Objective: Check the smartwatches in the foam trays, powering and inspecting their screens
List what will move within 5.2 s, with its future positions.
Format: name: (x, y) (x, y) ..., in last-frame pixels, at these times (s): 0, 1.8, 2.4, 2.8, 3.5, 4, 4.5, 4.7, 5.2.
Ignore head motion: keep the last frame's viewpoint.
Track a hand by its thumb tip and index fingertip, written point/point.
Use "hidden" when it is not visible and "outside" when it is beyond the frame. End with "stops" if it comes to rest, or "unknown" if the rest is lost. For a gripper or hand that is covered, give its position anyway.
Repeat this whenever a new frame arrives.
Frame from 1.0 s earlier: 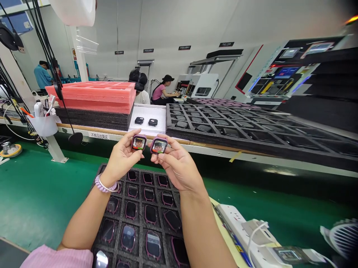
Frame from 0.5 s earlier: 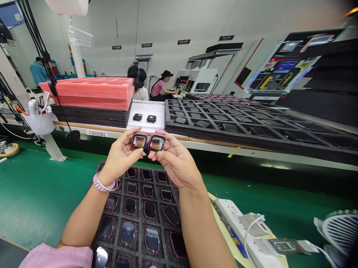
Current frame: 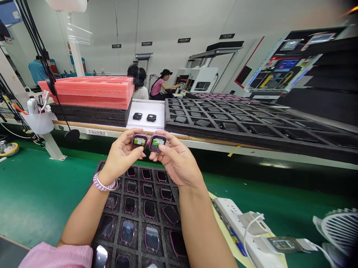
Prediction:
purple smartwatch body: (139, 141) (113, 133) (142, 143) stops
purple smartwatch body: (158, 144) (212, 144) (159, 143) (160, 145) (158, 145) (157, 147) (158, 146) (161, 145) (163, 146)
left hand: (145, 148)/(142, 131) (124, 139)/(120, 119) (146, 151)/(144, 131) (147, 148)/(146, 133) (146, 151)/(146, 133) (146, 146)/(143, 140) (147, 149)/(142, 133) (147, 149)/(143, 130) (146, 146)/(144, 134)
right hand: (156, 145)/(155, 133) (199, 137)/(182, 131) (156, 150)/(158, 132) (155, 147)/(156, 135) (152, 151)/(155, 135) (154, 146)/(154, 136) (165, 139)/(156, 136) (167, 138)/(158, 135) (170, 137)/(160, 135)

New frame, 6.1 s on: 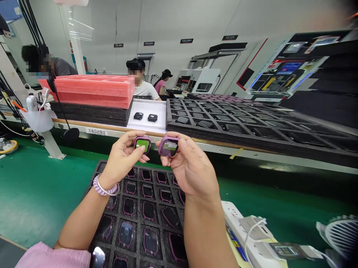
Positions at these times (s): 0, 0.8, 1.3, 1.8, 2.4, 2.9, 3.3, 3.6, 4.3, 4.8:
purple smartwatch body: (143, 144) (140, 143) (140, 144) (131, 143) (110, 133) (106, 164) stops
purple smartwatch body: (169, 147) (167, 146) (164, 146) (164, 148) (152, 148) (133, 155) (122, 162) (117, 168) stops
left hand: (148, 147)/(145, 134) (149, 149)/(145, 132) (141, 142)/(143, 131) (141, 147)/(137, 135) (116, 138)/(114, 128) (106, 167)/(106, 159) (108, 171)/(106, 165) (109, 170)/(105, 164) (109, 169)/(106, 163) (130, 171)/(126, 169)
right hand: (176, 137)/(166, 135) (175, 137)/(165, 135) (169, 139)/(162, 136) (162, 143)/(160, 139) (157, 149)/(149, 139) (133, 153)/(132, 148) (120, 169)/(120, 157) (116, 173)/(116, 164) (135, 173)/(124, 167) (146, 175)/(149, 176)

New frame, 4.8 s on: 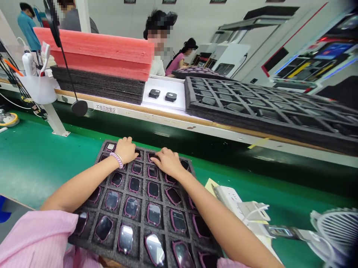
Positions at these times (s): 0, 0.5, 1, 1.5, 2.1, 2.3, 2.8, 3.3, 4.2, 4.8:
purple smartwatch body: (137, 154) (145, 149) (140, 156) (140, 156) (141, 158) stops
purple smartwatch body: (153, 157) (160, 153) (153, 159) (156, 161) (157, 162) (157, 164) (157, 164) (158, 164) (159, 164) (158, 160)
left hand: (137, 152)/(132, 150) (150, 148)/(146, 148) (145, 160)/(145, 150) (148, 160)/(145, 150) (148, 161)/(147, 150) (148, 163)/(147, 151) (148, 162)/(147, 152) (148, 163)/(147, 153) (149, 163)/(147, 152) (148, 152)/(146, 150)
right hand: (152, 157)/(155, 158) (156, 152)/(153, 153) (157, 163)/(149, 154) (160, 166)/(151, 155) (160, 168)/(152, 156) (161, 169)/(152, 156) (161, 169)/(151, 157) (161, 169)/(151, 157) (162, 169)/(153, 157) (161, 161)/(154, 153)

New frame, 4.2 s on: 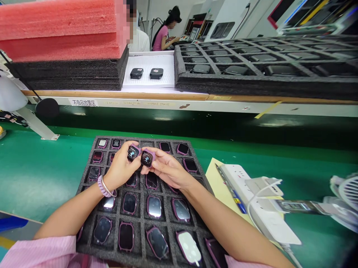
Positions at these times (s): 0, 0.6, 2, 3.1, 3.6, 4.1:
purple smartwatch body: (133, 153) (134, 150) (138, 153) stops
purple smartwatch body: (147, 158) (148, 153) (152, 154) stops
left hand: (140, 156)/(138, 144) (137, 145)/(137, 142) (142, 156)/(139, 147) stops
right hand: (152, 162)/(143, 150) (152, 152)/(146, 144) (150, 159)/(148, 146) (151, 154)/(148, 148) (150, 158)/(148, 148) (151, 158)/(148, 148)

